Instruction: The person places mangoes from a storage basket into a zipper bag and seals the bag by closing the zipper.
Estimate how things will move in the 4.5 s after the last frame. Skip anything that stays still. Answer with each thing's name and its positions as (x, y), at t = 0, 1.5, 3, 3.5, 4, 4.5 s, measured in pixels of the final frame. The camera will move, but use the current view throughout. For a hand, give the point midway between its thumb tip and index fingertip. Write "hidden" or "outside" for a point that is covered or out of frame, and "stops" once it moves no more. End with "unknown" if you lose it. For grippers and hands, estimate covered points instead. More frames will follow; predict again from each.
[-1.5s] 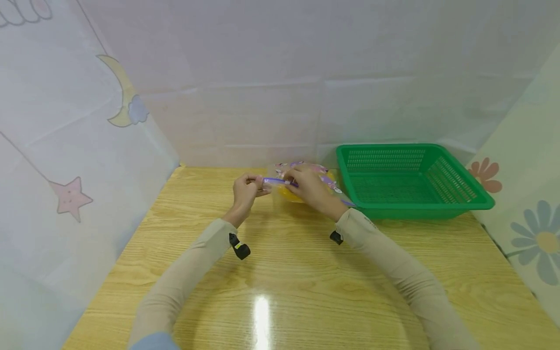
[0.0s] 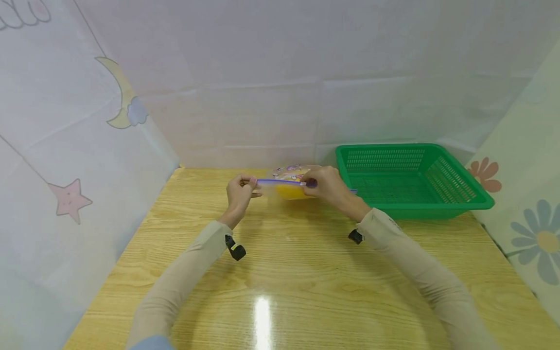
left hand: (262, 180) (259, 180) (259, 181) (258, 185) (259, 198) (259, 210)
right hand: (308, 185) (331, 187) (351, 189) (352, 196) (352, 210) (350, 222)

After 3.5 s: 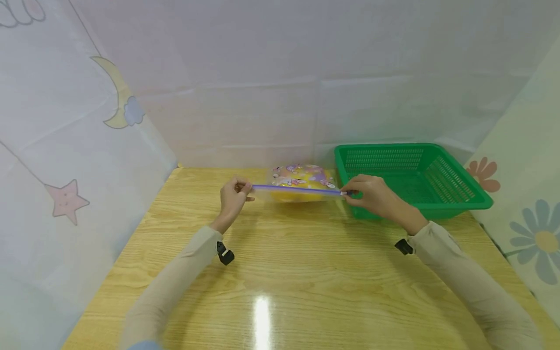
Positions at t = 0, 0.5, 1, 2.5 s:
left hand: (257, 185) (257, 198) (258, 210) unknown
right hand: (351, 196) (351, 211) (349, 222) unknown

